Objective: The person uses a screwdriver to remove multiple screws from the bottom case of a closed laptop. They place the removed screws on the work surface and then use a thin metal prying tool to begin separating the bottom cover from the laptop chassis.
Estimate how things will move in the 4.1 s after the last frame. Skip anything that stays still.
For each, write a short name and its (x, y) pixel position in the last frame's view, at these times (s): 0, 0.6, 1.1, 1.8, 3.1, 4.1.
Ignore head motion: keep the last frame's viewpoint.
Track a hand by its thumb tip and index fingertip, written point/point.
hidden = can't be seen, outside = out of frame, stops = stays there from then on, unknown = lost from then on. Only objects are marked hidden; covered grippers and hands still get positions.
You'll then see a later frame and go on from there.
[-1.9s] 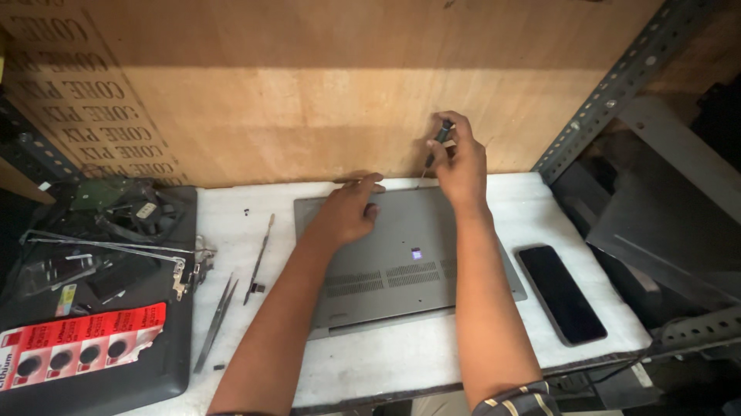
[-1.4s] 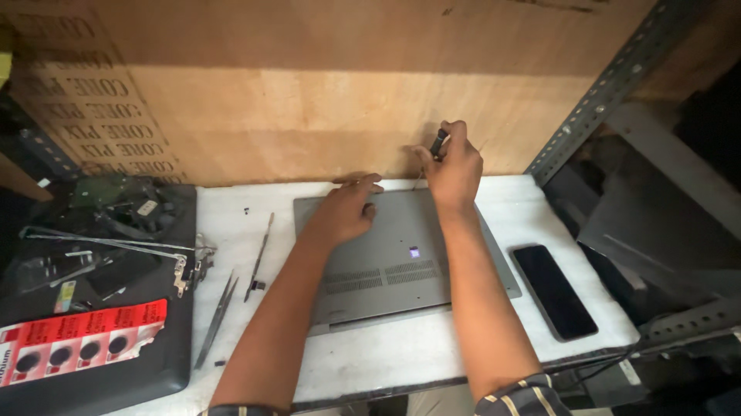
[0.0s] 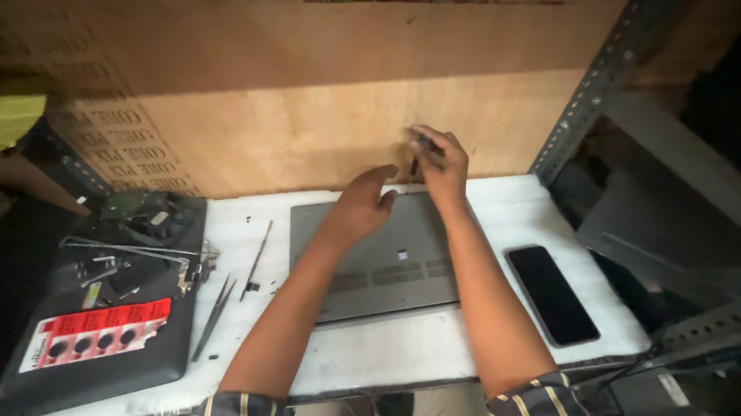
black-handled screwdriver: (416, 162) (410, 162) (399, 163) (404, 161) (429, 148) (497, 221)
left hand: (390, 196)/(394, 168) (412, 178)/(412, 162) (405, 182)/(405, 170) (397, 203)/(403, 166) (239, 211)/(239, 203) (283, 229)/(268, 228)
right hand: (417, 145)/(416, 128) (410, 150)/(411, 135) (408, 152)/(409, 133) (422, 156)/(420, 121) (445, 148)/(443, 116) (497, 225)/(502, 207)

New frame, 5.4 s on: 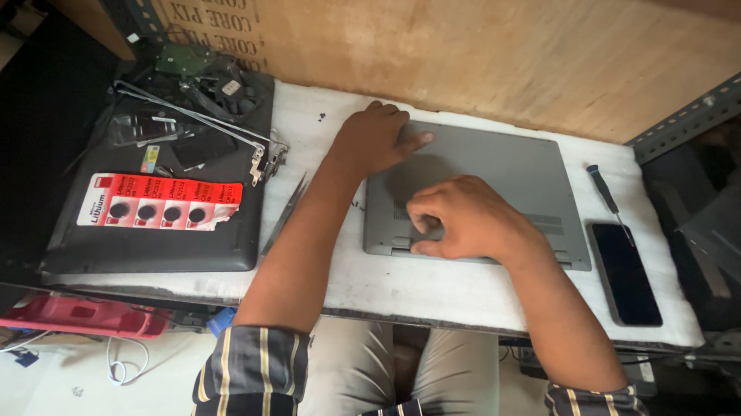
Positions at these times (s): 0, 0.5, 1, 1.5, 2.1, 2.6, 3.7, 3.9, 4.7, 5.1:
thin metal prying tool: (335, 163) (335, 163) (335, 163) (335, 163) (328, 172) (362, 154) (417, 325) (421, 320) (405, 271) (407, 291)
left hand: (428, 141)/(398, 132) (431, 139)/(397, 136) (432, 137)/(393, 136) (338, 71)/(329, 76) (300, 48)/(294, 70) (306, 47)/(299, 64) (386, 263)/(360, 227) (384, 262)/(362, 230) (372, 270)/(352, 224) (373, 270)/(352, 224)
right hand: (418, 251)/(434, 228) (417, 254)/(430, 243) (423, 256)/(430, 262) (413, 244)/(429, 234) (346, 154)/(340, 158) (392, 144)/(381, 131) (416, 306)/(411, 293) (421, 301)/(413, 287) (428, 323)/(408, 295) (439, 318)/(417, 287)

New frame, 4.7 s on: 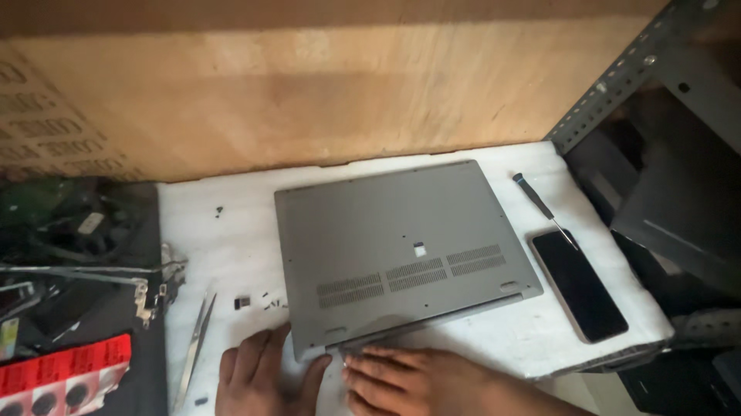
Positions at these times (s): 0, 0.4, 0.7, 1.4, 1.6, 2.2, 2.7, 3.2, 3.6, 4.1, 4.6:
thin metal prying tool: (346, 367) (351, 396) (368, 392) (370, 396) (371, 398) (373, 402) outside outside outside outside outside
left hand: (320, 363)/(283, 321) (321, 362)/(285, 319) (325, 360)/(285, 318) (302, 385)/(279, 349) (303, 386)/(282, 350) (341, 360)/(298, 303) (338, 370)/(314, 309) (269, 328)/(274, 297) (274, 321)/(280, 308) (284, 327)/(284, 302) (286, 328)/(287, 301)
right hand: outside/(359, 389) (397, 409)/(365, 379) (402, 404)/(392, 376) (463, 260)/(437, 219) (457, 279)/(416, 246) (415, 332)/(419, 323) (412, 377)/(390, 372) (376, 398)/(352, 395) (358, 385)/(343, 385) (358, 388)/(362, 386) (368, 397)/(370, 389)

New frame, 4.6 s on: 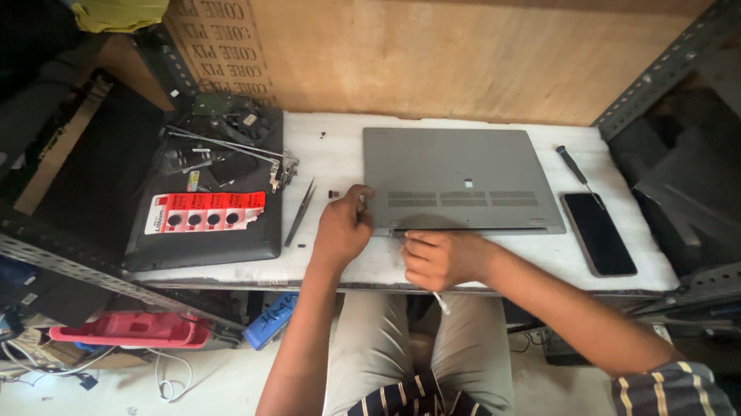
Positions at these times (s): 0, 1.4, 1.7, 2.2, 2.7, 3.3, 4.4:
thin metal prying tool: (431, 289) (439, 283) (418, 287) (415, 284) (420, 272) (419, 271) (508, 289)
left hand: (363, 213)/(368, 193) (390, 238)/(377, 189) (391, 230)/(377, 189) (361, 210)/(367, 190) (361, 213)/(367, 194) (365, 217)/(370, 192) (406, 236)/(402, 206)
right hand: (418, 270)/(422, 262) (424, 262)/(425, 259) (413, 266)/(417, 265) (410, 258)/(419, 260) (405, 251)/(411, 251) (407, 248)/(411, 250) (492, 254)/(496, 257)

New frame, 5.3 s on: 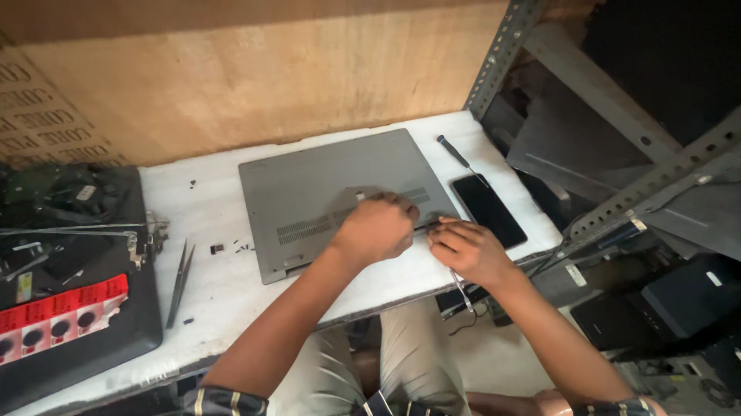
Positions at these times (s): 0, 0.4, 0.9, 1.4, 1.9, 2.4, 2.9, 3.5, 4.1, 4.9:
thin metal prying tool: (456, 277) (468, 267) (472, 228) (466, 214) (485, 194) (522, 196) (515, 186) (683, 359) outside (491, 188)
black smartphone: (489, 210) (489, 210) (489, 210) (489, 210) (489, 210) (489, 210) (494, 207) (651, 378) outside outside
left hand: (405, 230)/(404, 221) (404, 232)/(404, 229) (405, 233)/(405, 228) (403, 236)/(404, 227) (401, 242)/(405, 229) (396, 249)/(402, 237) (396, 248)/(402, 237) (396, 248)/(404, 238) (392, 247)/(401, 235) (389, 245)/(398, 234)
right hand: (438, 247)/(436, 242) (446, 239)/(450, 237) (447, 232)/(462, 221) (448, 227)/(460, 213) (456, 215)/(463, 202) (501, 210)/(505, 210) (479, 230)/(520, 212) (663, 383)/(663, 382) outside (483, 191)/(475, 199)

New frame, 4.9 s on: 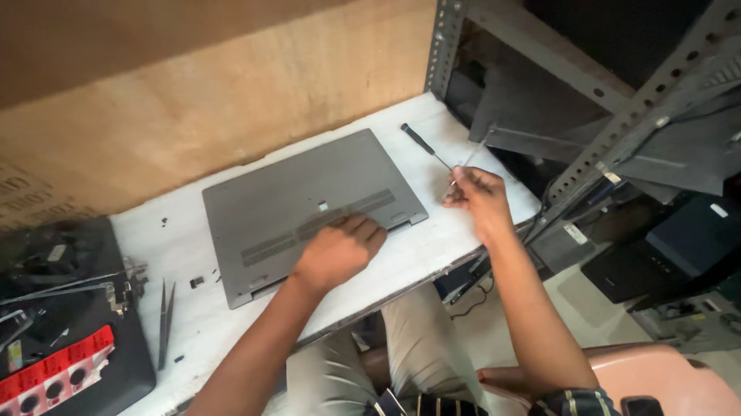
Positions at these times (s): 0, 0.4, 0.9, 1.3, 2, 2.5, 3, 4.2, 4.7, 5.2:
thin metal prying tool: (465, 165) (457, 170) (451, 166) (459, 170) (433, 172) (434, 163) (442, 159) (441, 153) stops
left hand: (367, 245)/(374, 232) (365, 247)/(373, 233) (364, 249)/(370, 237) (367, 250)/(372, 240) (367, 250)/(371, 243) (367, 251)/(373, 240) (365, 250)/(371, 239) (421, 228)/(420, 219) (421, 228)/(432, 209) (423, 230)/(422, 215)
right hand: (458, 171)/(452, 180) (436, 186)/(442, 179) (430, 178)/(440, 164) (439, 181)/(450, 166) (426, 185)/(423, 183) (421, 176)/(421, 176) (422, 167)/(426, 164) (419, 165)/(424, 161) (429, 166)/(425, 156) (417, 167)/(422, 165)

